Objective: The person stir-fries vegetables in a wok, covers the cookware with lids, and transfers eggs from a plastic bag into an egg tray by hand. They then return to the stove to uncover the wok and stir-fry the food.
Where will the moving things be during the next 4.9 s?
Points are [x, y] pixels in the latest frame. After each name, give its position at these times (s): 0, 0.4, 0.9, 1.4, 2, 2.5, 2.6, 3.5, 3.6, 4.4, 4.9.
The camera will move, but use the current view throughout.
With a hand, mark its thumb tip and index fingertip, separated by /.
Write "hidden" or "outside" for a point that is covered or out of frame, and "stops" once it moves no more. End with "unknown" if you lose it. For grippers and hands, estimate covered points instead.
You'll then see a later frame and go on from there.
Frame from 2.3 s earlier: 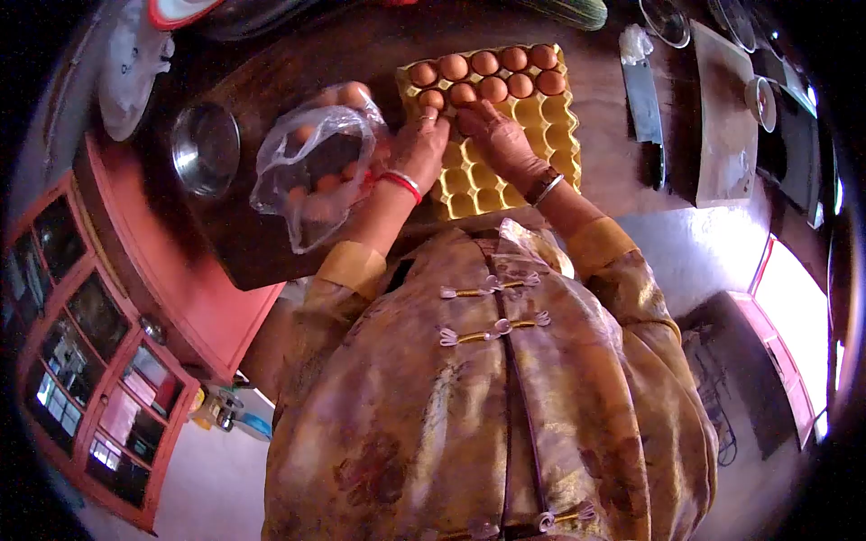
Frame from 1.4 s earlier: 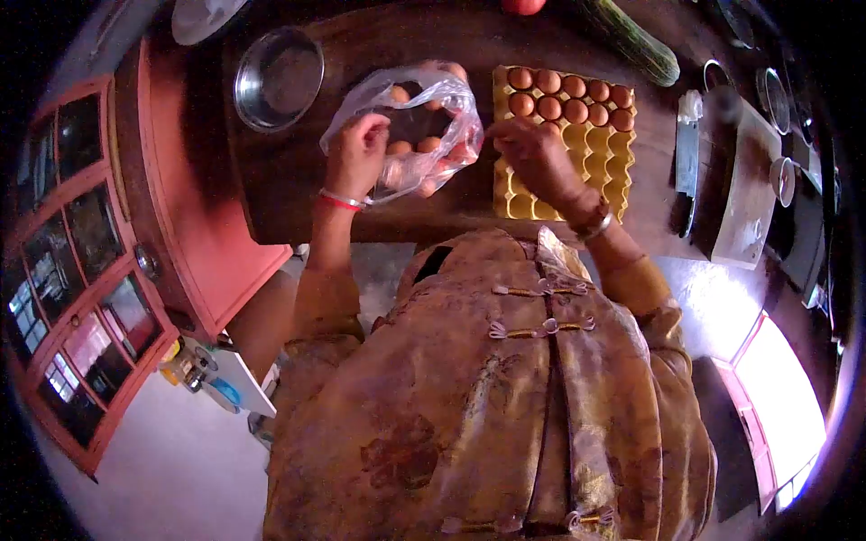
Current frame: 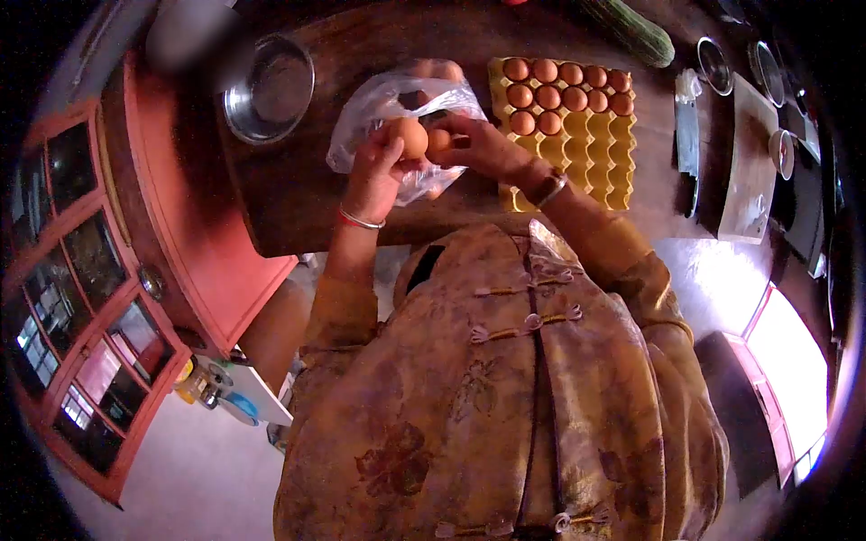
brown egg: [407, 138] [512, 140] [563, 138] [575, 125] stops
brown egg: [437, 142] [543, 154] [605, 159] [620, 155] [607, 135] [597, 126] stops
brown egg: hidden hidden hidden hidden hidden hidden hidden hidden hidden [617, 153] [621, 130]
brown egg: hidden hidden hidden hidden hidden hidden [407, 135] [371, 152] [373, 153] [577, 148] [605, 151]
left hand: [399, 137]/[407, 120] [509, 136]/[517, 128] [581, 150]/[574, 126] [579, 135]/[589, 112] [580, 142]/[597, 124] [447, 148]/[444, 137] [411, 135]/[402, 127] [353, 157]/[369, 140] [355, 161]/[370, 138] [591, 155]/[584, 135] [615, 165]/[614, 141]
right hand: [436, 161]/[426, 132] [557, 158]/[527, 141] [621, 165]/[598, 147] [634, 160]/[617, 147] [610, 144]/[615, 129] [600, 129]/[604, 115] [600, 130]/[601, 115] [416, 133]/[402, 123] [403, 139]/[397, 127] [624, 166]/[622, 147] [623, 137]/[628, 121]

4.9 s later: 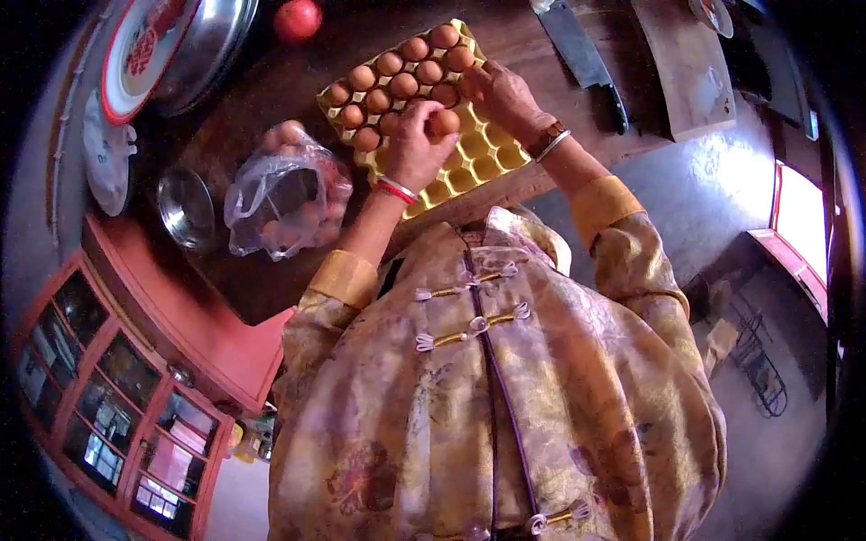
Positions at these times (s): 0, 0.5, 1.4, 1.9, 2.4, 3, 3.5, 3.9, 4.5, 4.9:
brown egg: [444, 123] [460, 117] [486, 108] stops
brown egg: hidden hidden hidden hidden [265, 227] [324, 200] [415, 140] [422, 137] [432, 133] [432, 133]
brown egg: hidden hidden hidden hidden [291, 217] [381, 183] [459, 124] stops
left hand: [455, 133]/[441, 109] [485, 113]/[483, 111] [281, 209]/[273, 205] [278, 233]/[271, 213] [270, 234]/[258, 219] [316, 211]/[319, 182] [425, 147]/[415, 121] [428, 136]/[432, 126] [406, 171]/[401, 151] [284, 214]/[281, 207]
right hand: [471, 92]/[468, 73] [508, 96]/[502, 77] [297, 201]/[288, 197] [298, 220]/[299, 211] [281, 228]/[274, 213] [380, 191]/[367, 176] [457, 131]/[461, 112] [463, 128]/[467, 113] [458, 126]/[451, 106] [456, 134]/[447, 115]

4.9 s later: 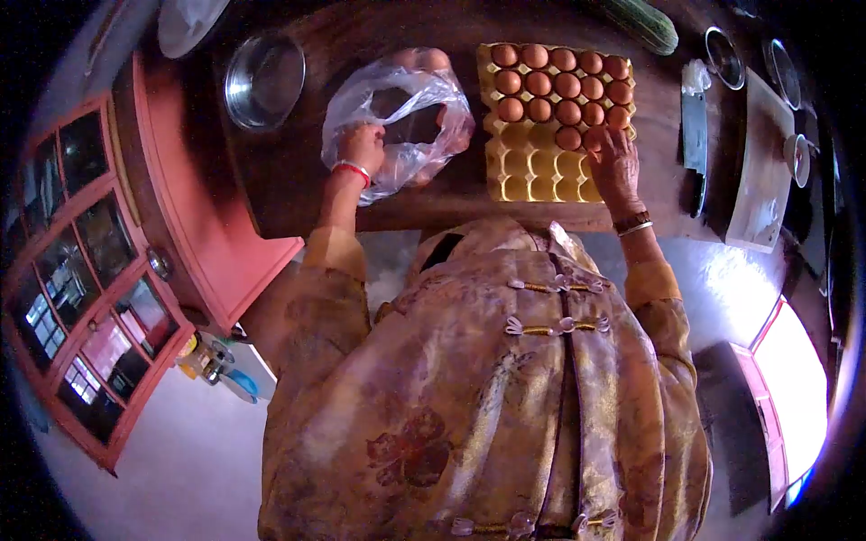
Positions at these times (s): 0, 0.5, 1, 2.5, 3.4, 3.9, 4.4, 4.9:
brown egg: hidden hidden hidden [396, 194] [458, 182] [497, 161] [514, 136] [514, 136]
brown egg: hidden hidden hidden hidden [511, 181] [572, 170] [570, 154] [546, 140]
left hand: [379, 135]/[377, 127] [395, 163]/[380, 148] [362, 130]/[368, 126] [395, 200]/[397, 196] [446, 195]/[458, 166] [511, 172]/[501, 152] [524, 147]/[526, 125] [520, 146]/[524, 131]
right hand: [592, 152]/[596, 133] [382, 146]/[370, 144] [383, 173]/[363, 161] [402, 174]/[399, 166] [535, 192]/[500, 162] [579, 182]/[572, 155] [572, 163]/[567, 138] [551, 155]/[549, 139]

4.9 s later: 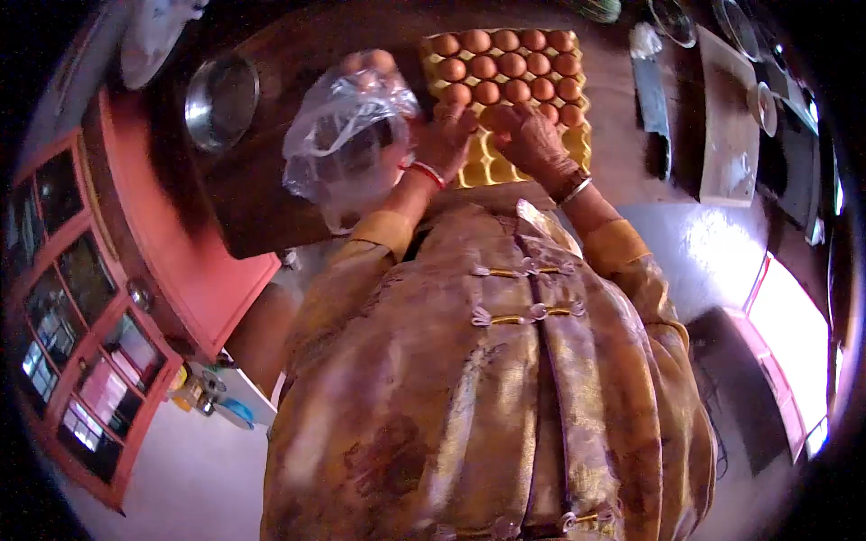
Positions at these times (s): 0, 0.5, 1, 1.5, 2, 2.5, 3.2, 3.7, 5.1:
brown egg: hidden hidden hidden hidden [375, 167] [346, 159] [349, 176] [452, 164] [466, 149]
brown egg: hidden hidden hidden hidden hidden hidden [420, 184] [510, 190] [496, 145]
left hand: [470, 129]/[472, 114] [361, 149]/[360, 143] [384, 170]/[376, 169] [404, 166]/[395, 147] [383, 169]/[370, 161] [363, 158]/[354, 153] [351, 186]/[345, 158] [464, 180]/[453, 149] [464, 169]/[464, 161]
right hand: [503, 133]/[498, 118] [490, 122]/[491, 106] [474, 121]/[473, 118] [381, 154]/[383, 150] [382, 161]/[384, 151] [401, 159]/[391, 149] [428, 187]/[412, 168] [528, 182]/[506, 172] [500, 159]/[491, 138]

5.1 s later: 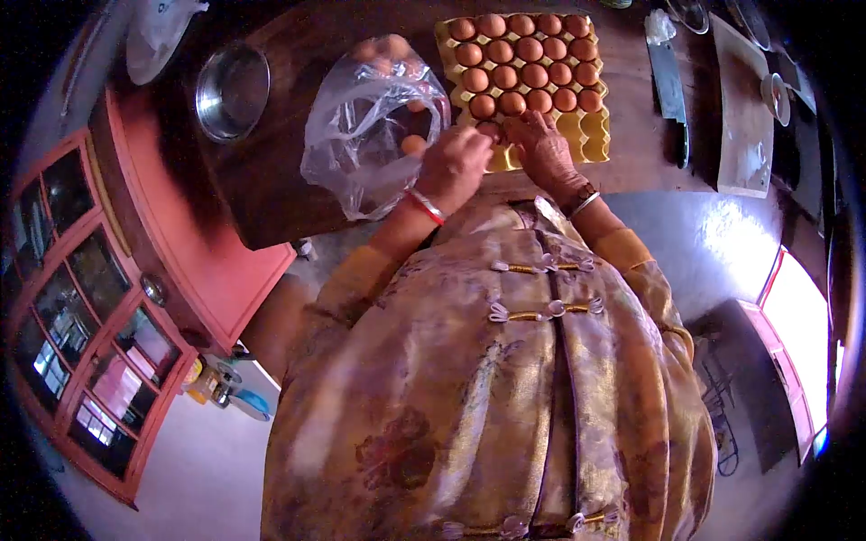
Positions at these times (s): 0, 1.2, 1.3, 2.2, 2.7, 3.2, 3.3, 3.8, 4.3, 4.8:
brown egg: [414, 146] [399, 146] [408, 150] [538, 145] [545, 128] stops
brown egg: [415, 104] [415, 104] [415, 104] [415, 104] [412, 107] [409, 110] [398, 122] [433, 136] [499, 143] [566, 149]
left hand: [485, 154]/[485, 146] [411, 157]/[395, 131] [420, 165]/[406, 134] [504, 161]/[505, 134] [414, 105]/[403, 96] [415, 108]/[408, 95] [407, 131]/[396, 111] [393, 118]/[400, 111] [393, 79]/[383, 68] [469, 155]/[465, 126]
right hand: [519, 144]/[510, 122] [520, 143]/[512, 125] [522, 142]/[511, 127] [538, 153]/[532, 137] [543, 127]/[546, 115] [534, 135]/[535, 117] [505, 144]/[507, 124] [439, 148]/[429, 136] [510, 137]/[494, 125] [585, 152]/[563, 130]

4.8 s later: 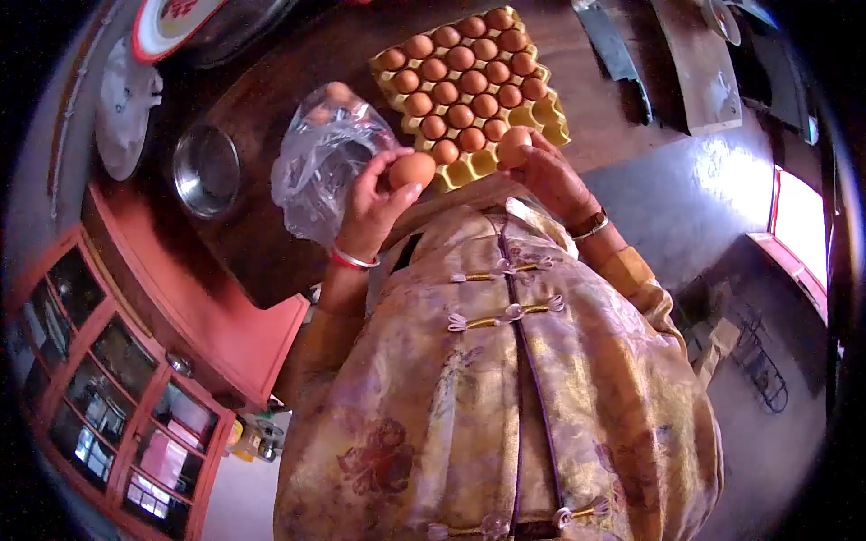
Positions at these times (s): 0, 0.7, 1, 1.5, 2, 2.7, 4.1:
brown egg: [514, 147] [546, 113] stops
brown egg: [411, 172] [473, 141] [493, 132] [519, 121] stops
brown egg: hidden hidden hidden hidden hidden [303, 187] [457, 178]
brown egg: hidden hidden hidden hidden hidden [335, 147] [486, 166]
left hand: [417, 185]/[410, 157] [520, 130]/[527, 112] [521, 120]/[522, 113] [352, 159]/[353, 160] [331, 117]/[330, 112] [294, 161]/[304, 160] [464, 187]/[458, 164]
right hand: [531, 146]/[508, 129] [549, 123]/[554, 103] [547, 122]/[542, 103] [417, 193]/[394, 185] [313, 148]/[317, 139] [324, 152]/[324, 145] [488, 181]/[493, 161]

